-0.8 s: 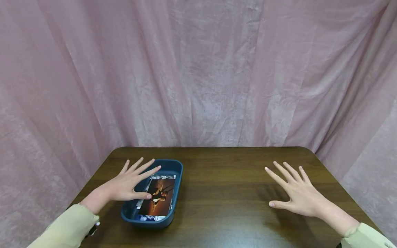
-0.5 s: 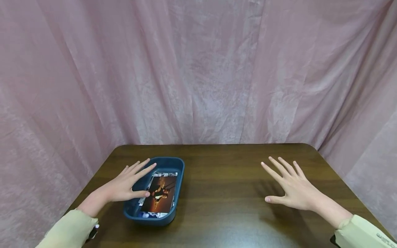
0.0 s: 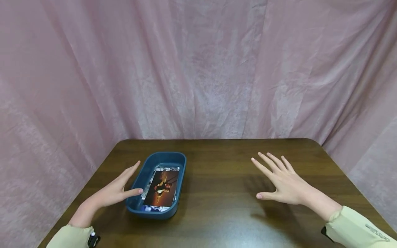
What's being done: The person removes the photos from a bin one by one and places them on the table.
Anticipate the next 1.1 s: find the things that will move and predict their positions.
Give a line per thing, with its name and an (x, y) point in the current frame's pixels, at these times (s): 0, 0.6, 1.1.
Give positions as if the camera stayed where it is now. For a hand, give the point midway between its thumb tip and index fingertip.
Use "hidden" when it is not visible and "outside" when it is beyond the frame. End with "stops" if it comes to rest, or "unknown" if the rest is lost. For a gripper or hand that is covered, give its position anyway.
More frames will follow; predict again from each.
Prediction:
left hand: (141, 175) (134, 193) (133, 194)
right hand: (252, 177) (246, 179) (239, 177)

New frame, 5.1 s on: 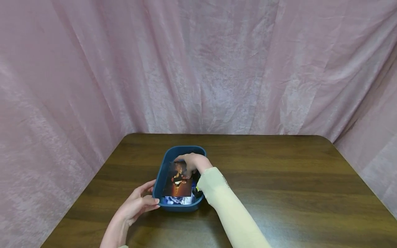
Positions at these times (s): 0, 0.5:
right hand: (180, 168) (184, 156)

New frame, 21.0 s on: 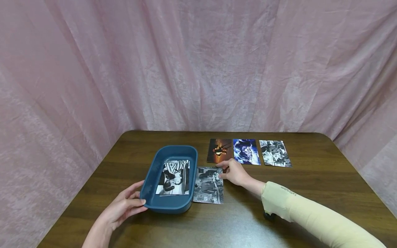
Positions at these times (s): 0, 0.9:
right hand: (215, 170) (171, 134)

